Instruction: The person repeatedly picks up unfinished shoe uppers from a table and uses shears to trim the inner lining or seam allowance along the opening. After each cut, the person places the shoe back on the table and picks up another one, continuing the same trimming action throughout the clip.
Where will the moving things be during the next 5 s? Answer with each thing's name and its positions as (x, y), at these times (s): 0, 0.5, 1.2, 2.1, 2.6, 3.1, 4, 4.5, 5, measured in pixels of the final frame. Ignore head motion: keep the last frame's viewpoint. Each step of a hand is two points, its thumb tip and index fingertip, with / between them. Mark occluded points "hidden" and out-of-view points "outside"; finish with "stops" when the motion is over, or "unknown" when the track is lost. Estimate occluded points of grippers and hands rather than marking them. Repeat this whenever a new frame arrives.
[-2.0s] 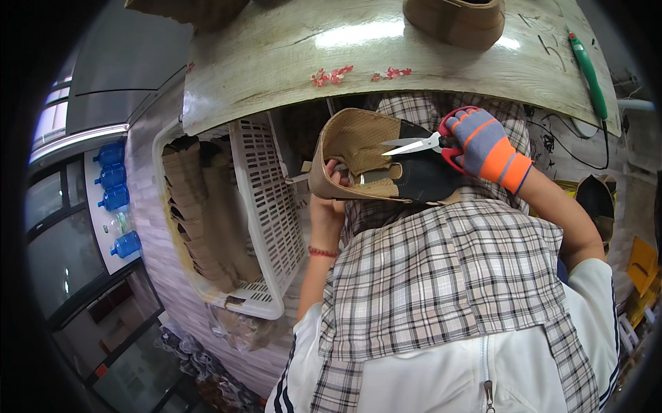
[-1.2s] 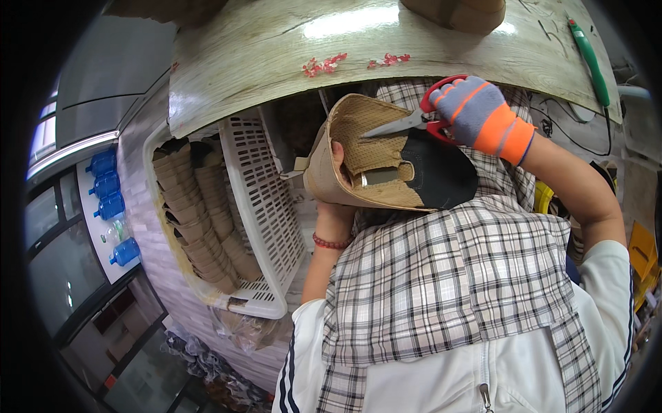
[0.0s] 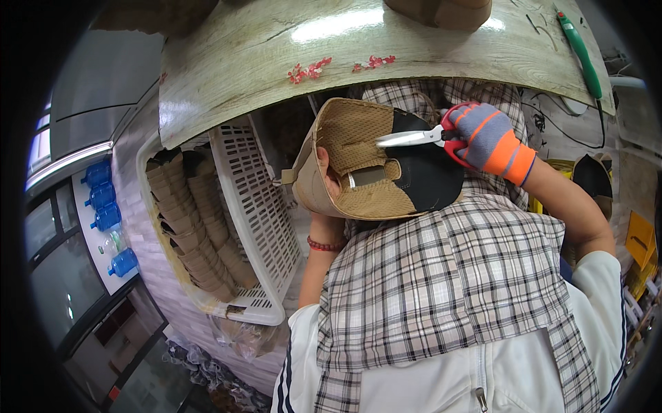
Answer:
red-handled shears: (437, 135) (447, 123) (437, 169) (424, 177) (423, 173) (389, 173) (399, 173) (392, 174) (415, 157)
tan shoe upper: (372, 161) (366, 158) (369, 175) (368, 175) (366, 173) (363, 175) (366, 178) (365, 177) (369, 170)
left hand: (314, 148)/(327, 131) (313, 156)/(318, 138) (341, 203)/(332, 182) (344, 203)/(331, 189) (340, 205)/(338, 185) (340, 205)/(336, 191) (346, 206)/(346, 187) (343, 205)/(341, 188) (315, 169)/(318, 154)
right hand: (450, 145)/(449, 128) (457, 134)/(456, 115) (452, 174)/(449, 157) (438, 184)/(436, 163) (440, 180)/(439, 164) (410, 169)/(404, 157) (415, 204)/(427, 161) (405, 210)/(424, 167) (417, 172)/(451, 165)

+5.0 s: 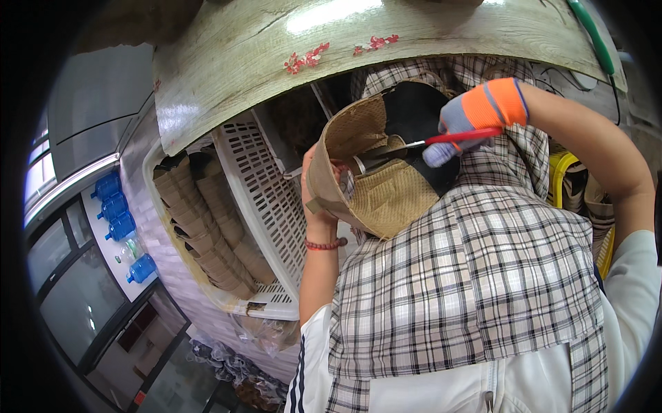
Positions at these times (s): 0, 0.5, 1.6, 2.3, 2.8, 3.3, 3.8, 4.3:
red-handled shears: (426, 142) (398, 132) (430, 126) (473, 132) (416, 125) (392, 123) (459, 116) (455, 114)
tan shoe upper: (380, 160) (376, 162) (380, 150) (293, 178) (313, 142) (338, 150) (200, 5) outside
left hand: (322, 164)/(324, 148) (314, 147)/(318, 137) (349, 145)/(341, 127) (252, 186)/(258, 161) (253, 130)/(254, 108) (294, 139)/(294, 109) (137, 41)/outside outside
right hand: (430, 160)/(466, 149) (386, 149)/(441, 151) (428, 115)/(463, 155) (491, 151)/(473, 144) (427, 128)/(449, 159) (395, 140)/(436, 153) (457, 133)/(460, 127) (456, 135)/(457, 126)

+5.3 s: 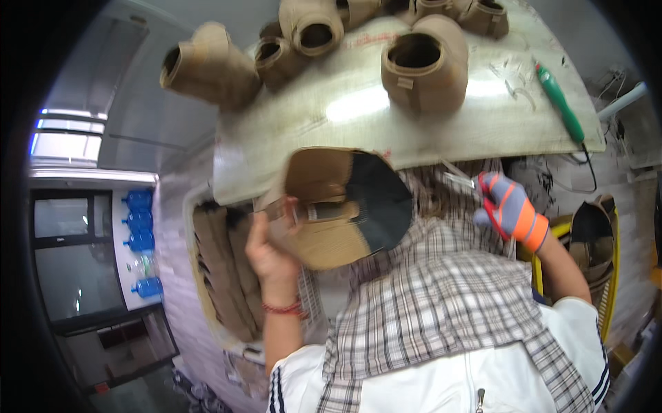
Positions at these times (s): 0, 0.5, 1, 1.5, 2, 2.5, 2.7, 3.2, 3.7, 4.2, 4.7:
red-handled shears: (478, 188) (422, 203) (439, 195) (399, 196) (396, 196) (407, 226) (404, 236) (392, 236) (425, 234) (423, 226) (398, 239)
tan shoe upper: (337, 206) (378, 225) (380, 220) (380, 220) (379, 220) (372, 224) (375, 241) (375, 242) (380, 240) (380, 241) (376, 245)
left hand: (250, 214)/(274, 196) (335, 230)/(347, 227) (340, 221)/(349, 212) (338, 220)/(346, 206) (338, 221)/(343, 201) (335, 248)/(346, 245) (349, 266)/(354, 257) (353, 266)/(355, 255) (355, 265)/(357, 253) stops
right hand: (474, 215)/(480, 189) (439, 210)/(435, 192) (453, 204)/(452, 187) (412, 198)/(410, 182) (410, 195)/(408, 180) (421, 229)/(420, 216) (421, 236)/(415, 222) (407, 235)/(402, 224) (439, 237)/(435, 220) (431, 236)/(433, 213) (409, 262)/(422, 228)

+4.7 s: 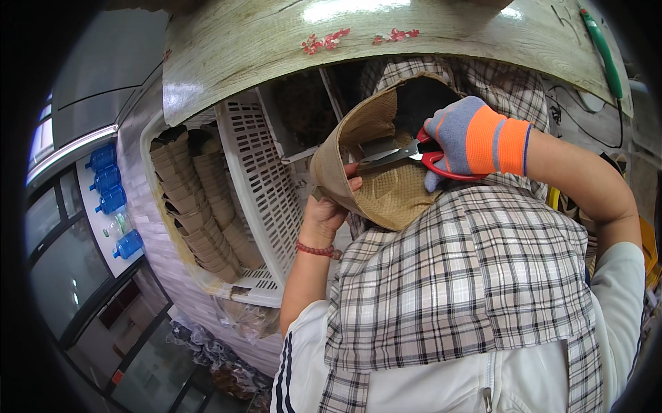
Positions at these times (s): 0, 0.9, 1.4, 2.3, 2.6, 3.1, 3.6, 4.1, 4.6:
red-handled shears: (414, 151) (412, 155) (429, 145) (415, 140) (415, 138) (434, 137) (425, 141) (414, 144) (409, 129)
left hand: (357, 184)/(354, 165) (359, 184)/(354, 167) (359, 186)/(354, 169) (342, 178)/(343, 159) (348, 185)/(351, 175) (359, 186)/(352, 165) (360, 185)/(349, 169) (362, 184)/(338, 150) (361, 182)/(337, 147)
right hand: (430, 181)/(443, 138) (425, 191)/(446, 150) (438, 179)/(464, 143) (442, 157)/(449, 121) (437, 148)/(448, 115) (449, 172)/(464, 129) (444, 165)/(457, 129) (431, 175)/(453, 134) (424, 153)/(444, 118)

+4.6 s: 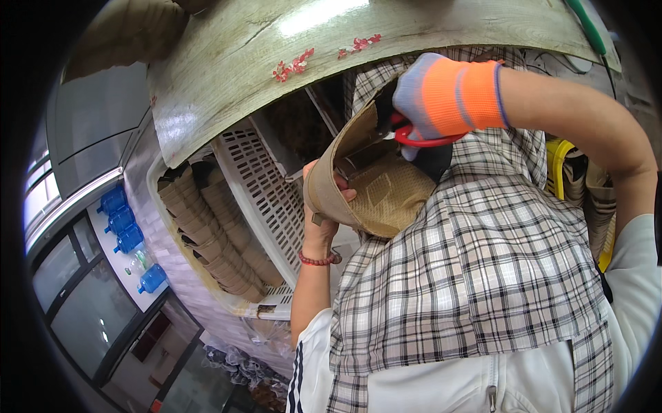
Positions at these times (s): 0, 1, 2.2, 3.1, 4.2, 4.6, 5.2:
red-handled shears: (392, 135) (383, 121) (428, 122) (416, 122) (463, 111) (469, 109) (487, 79)
tan shoe upper: (370, 167) (377, 144) (378, 131) (373, 137) outside stops
left hand: (356, 194)/(329, 163) (319, 142)/(326, 132) (334, 123)/(339, 110) (337, 139)/(329, 121) unknown
right hand: (411, 158)/(426, 116) (380, 130)/(439, 141) (437, 94)/(463, 159) (419, 135)/(448, 136) (473, 120)/(479, 104) (473, 118)/(479, 102) (491, 97)/(501, 75)

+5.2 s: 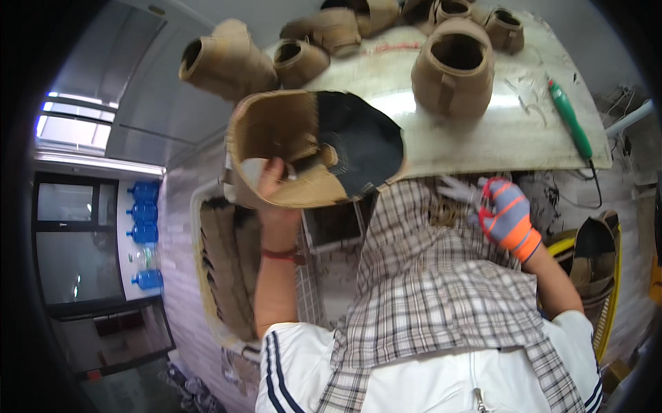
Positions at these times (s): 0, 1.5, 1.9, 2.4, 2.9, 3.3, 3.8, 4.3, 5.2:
red-handled shears: (476, 196) (421, 196) (418, 201) (438, 215) (439, 206) (435, 249) (441, 244) (401, 246) (433, 242)
tan shoe upper: (312, 148) (391, 230) (392, 229) (392, 232) (384, 231) (385, 246) (386, 248) (382, 248) (390, 249)
left hand: (273, 159)/(276, 143) (351, 223)/(366, 212) (355, 223)/(362, 211) (357, 225)/(362, 213) (335, 229)/(342, 216) (359, 269)/(358, 246) (360, 270)/(360, 256) (363, 270)/(361, 259) (366, 272)/(366, 255)
right hand: (478, 210)/(486, 193) (438, 203)/(435, 190) (432, 206)/(428, 191) (452, 220)/(449, 205) (450, 215)/(449, 201) (446, 254)/(446, 238) (453, 247)/(451, 235) (416, 248)/(415, 235) (444, 257)/(451, 236)

